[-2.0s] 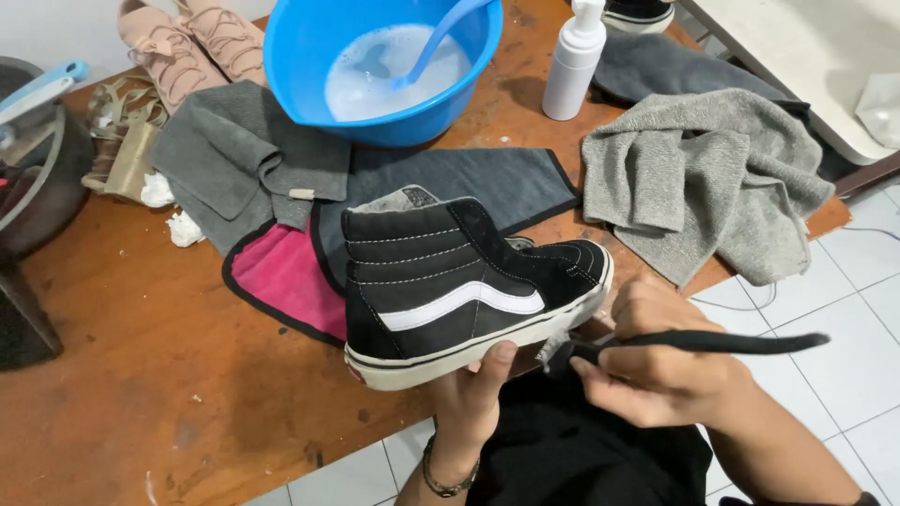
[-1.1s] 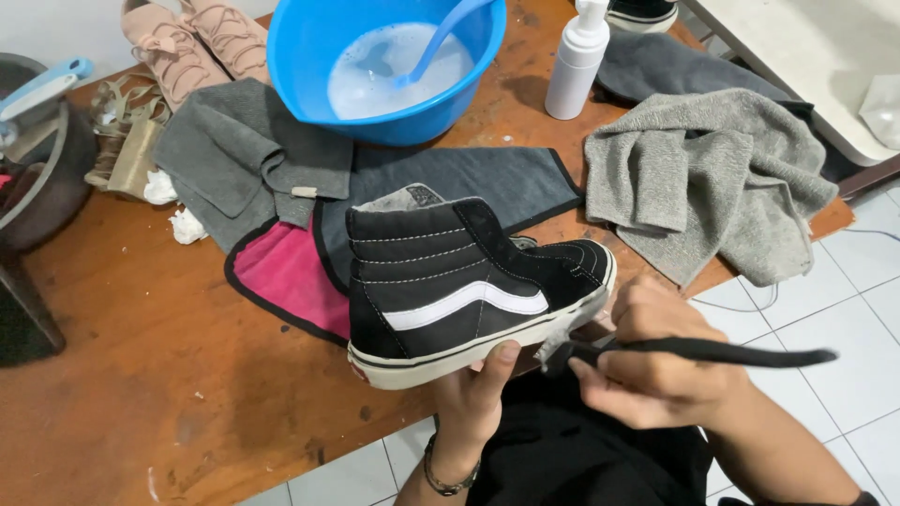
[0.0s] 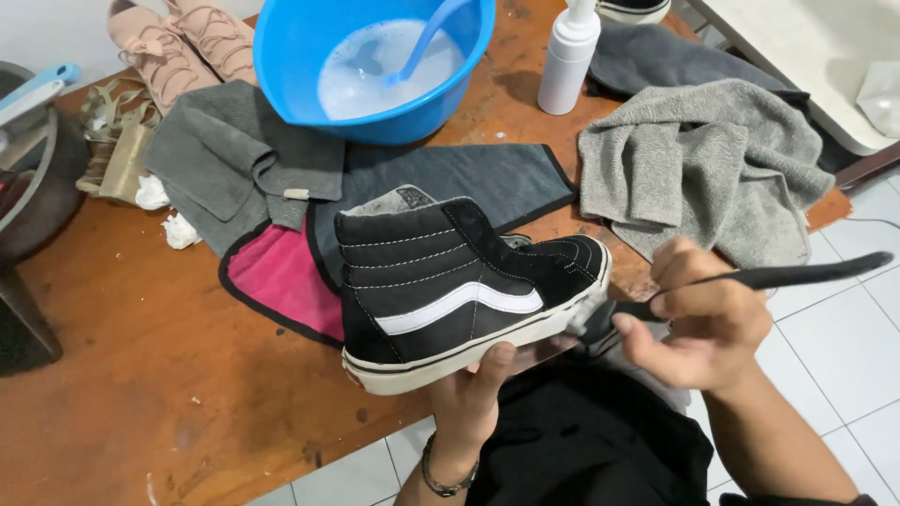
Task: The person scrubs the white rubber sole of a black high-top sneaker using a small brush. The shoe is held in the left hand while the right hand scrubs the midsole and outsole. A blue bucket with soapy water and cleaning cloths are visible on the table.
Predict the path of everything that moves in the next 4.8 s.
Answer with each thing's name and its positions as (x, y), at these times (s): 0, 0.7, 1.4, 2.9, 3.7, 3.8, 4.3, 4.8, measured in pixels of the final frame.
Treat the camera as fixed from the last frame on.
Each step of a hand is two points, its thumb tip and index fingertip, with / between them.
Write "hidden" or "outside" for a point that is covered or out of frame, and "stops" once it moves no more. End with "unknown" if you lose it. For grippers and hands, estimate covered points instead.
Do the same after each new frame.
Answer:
long-handled black scrub brush: (728, 282) (727, 290) (700, 297) (710, 303) (744, 284) (703, 321) (684, 371) (703, 363)
left hand: (508, 342)/(474, 287) (513, 345)/(483, 293) (512, 344)/(477, 291) (508, 343)/(483, 301) (508, 344)/(495, 311) (503, 340)/(486, 297) stops
right hand: (623, 320)/(662, 311) (619, 326)/(664, 320) (609, 334)/(643, 328) (606, 337)/(643, 334) (636, 307)/(684, 305) (598, 347)/(635, 341) (568, 368)/(616, 377) (576, 362)/(626, 370)

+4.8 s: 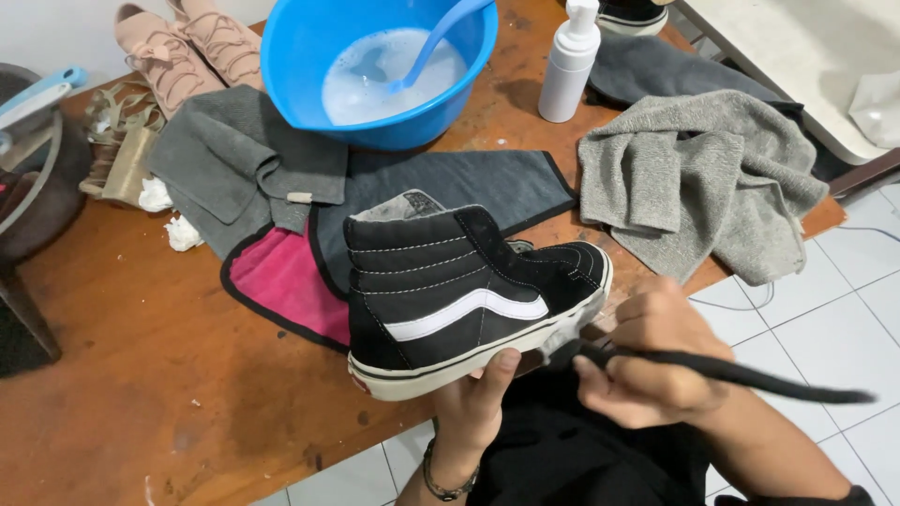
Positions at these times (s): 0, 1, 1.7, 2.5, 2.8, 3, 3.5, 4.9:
long-handled black scrub brush: (703, 365) (701, 337) (698, 349) (693, 361) (745, 299) (781, 294) (718, 318) (727, 309)
left hand: (513, 347)/(492, 301) (509, 346)/(499, 309) (508, 346)/(501, 309) (510, 345)/(510, 315) (511, 348)/(501, 306) (509, 350)/(493, 298) (508, 349)/(498, 305) (515, 349)/(505, 315)
right hand: (578, 365)/(627, 372) (585, 354)/(616, 351) (577, 364)/(612, 365) (575, 366)/(620, 369) (642, 321)/(691, 316) (738, 301)/(799, 296) (617, 346)/(659, 340) (615, 333)/(664, 332)

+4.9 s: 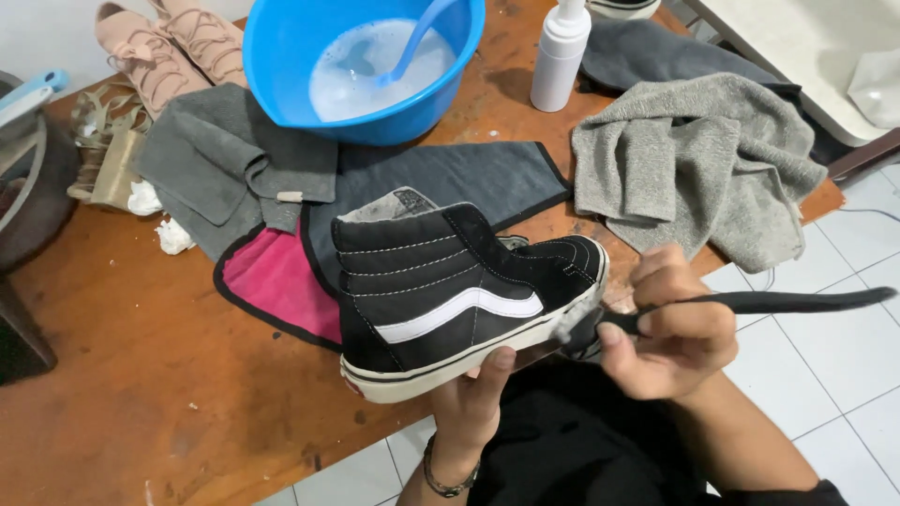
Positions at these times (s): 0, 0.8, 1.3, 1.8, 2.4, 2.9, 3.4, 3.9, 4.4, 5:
long-handled black scrub brush: (721, 302) (676, 356) (671, 368) (708, 347) (761, 263) (738, 247) (727, 256) (719, 259) (717, 260) (688, 270)
left hand: (509, 348)/(499, 313) (501, 344)/(488, 311) (499, 344)/(478, 303) (505, 347)/(494, 352) (503, 346)/(471, 286) (503, 349)/(484, 300) (502, 345)/(479, 376) (501, 347)/(487, 303) (502, 346)/(488, 304) (506, 354)/(494, 331)
right hand: (609, 330)/(658, 327) (568, 367)/(607, 373) (561, 372)/(608, 376) (583, 359)/(634, 361) (682, 290)/(741, 280) (654, 268)/(697, 267) (639, 279)/(683, 278) (629, 284)/(671, 284) (625, 288)/(671, 288) (595, 303)/(641, 300)

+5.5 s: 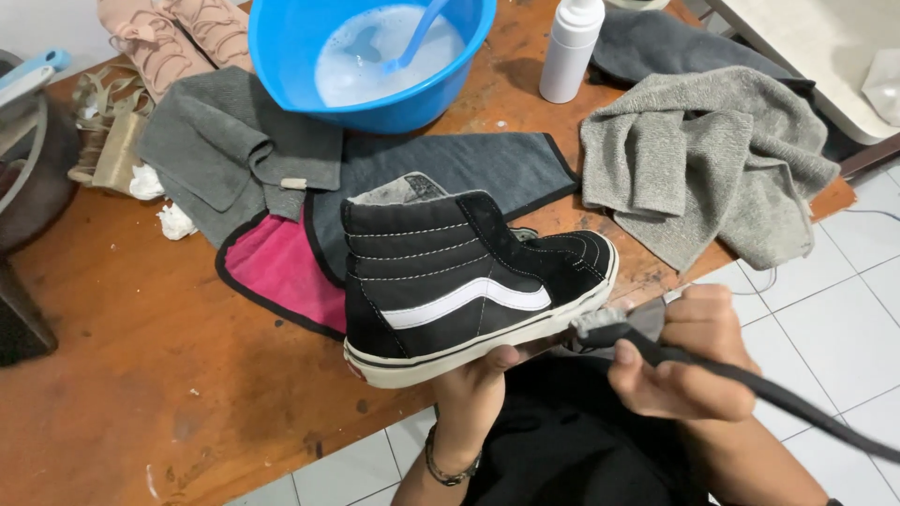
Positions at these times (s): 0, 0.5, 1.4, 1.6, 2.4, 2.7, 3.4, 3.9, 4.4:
long-handled black scrub brush: (731, 372) (722, 390) (749, 355) (744, 374) (743, 365) (729, 371) (754, 312) (715, 326) (725, 291)
left hand: (512, 355)/(480, 289) (512, 355)/(482, 289) (513, 357)/(480, 285) (513, 356)/(470, 285) (510, 353)/(475, 285) (507, 351)/(472, 284) (509, 349)/(469, 282) (504, 341)/(471, 283) (510, 336)/(465, 275)
right hand: (629, 344)/(680, 379) (619, 351)/(665, 386) (649, 331)/(708, 359) (645, 346)/(698, 377) (632, 341)/(686, 367) (611, 353)/(656, 372) (657, 319)/(710, 324) (611, 338)/(659, 344) (626, 316)/(651, 326)

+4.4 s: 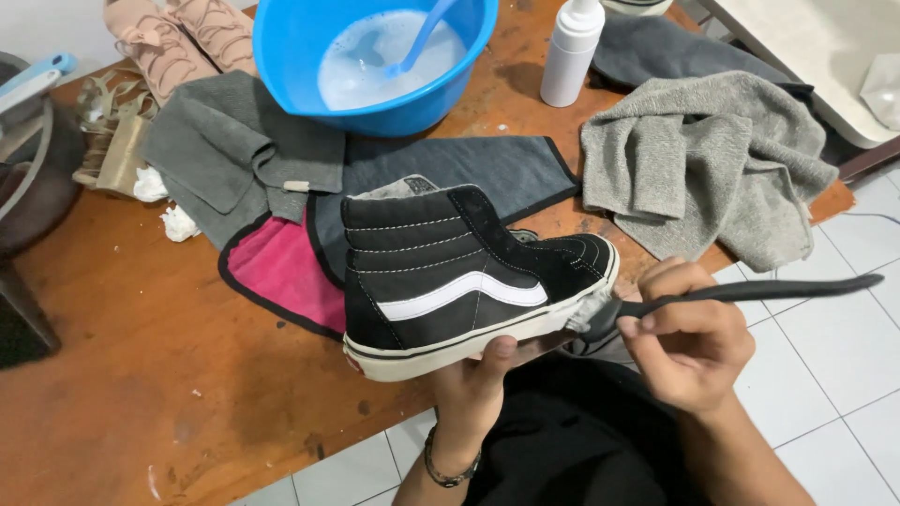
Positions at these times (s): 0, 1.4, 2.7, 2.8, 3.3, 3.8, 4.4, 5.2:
long-handled black scrub brush: (723, 292) (746, 291) (748, 300) (695, 335) (696, 355) (704, 357) (713, 336) (677, 365)
left hand: (509, 337)/(465, 276) (511, 342)/(474, 282) (513, 339)/(494, 293) (505, 335)/(489, 358) (505, 335)/(494, 323) (508, 337)/(476, 284) (509, 338)/(501, 315) (489, 341)/(457, 278)
right hand: (625, 317)/(650, 327) (636, 311)/(682, 308) (632, 316)/(684, 314) (584, 356)/(616, 350) (576, 357)/(610, 358) (580, 354)/(616, 362) (583, 351)/(622, 349) (558, 362)/(588, 364)

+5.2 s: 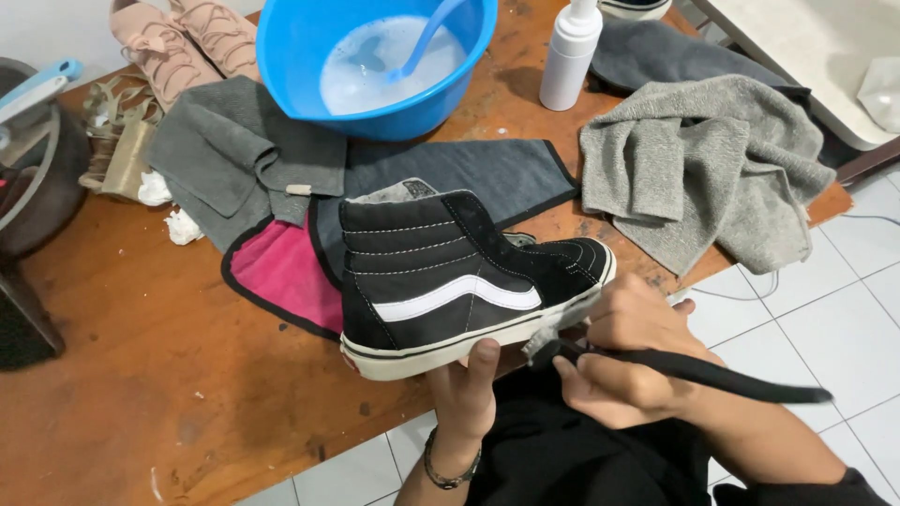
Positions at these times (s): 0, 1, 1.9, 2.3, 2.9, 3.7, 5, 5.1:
long-handled black scrub brush: (675, 364) (697, 345) (700, 345) (727, 312) (725, 319) (732, 302) (722, 319) (753, 293)
left hand: (490, 341)/(457, 280) (496, 345)/(455, 280) (490, 339)/(456, 278) (500, 352)/(476, 290) (494, 337)/(467, 278) (493, 343)/(473, 283) (492, 340)/(474, 287) (491, 342)/(466, 279)
right hand: (558, 362)/(587, 364) (577, 355)/(611, 355) (586, 352)/(623, 353) (621, 332)/(660, 331) (608, 336)/(646, 332) (620, 326)/(663, 326) (614, 335)/(660, 337) (651, 300)/(705, 302)

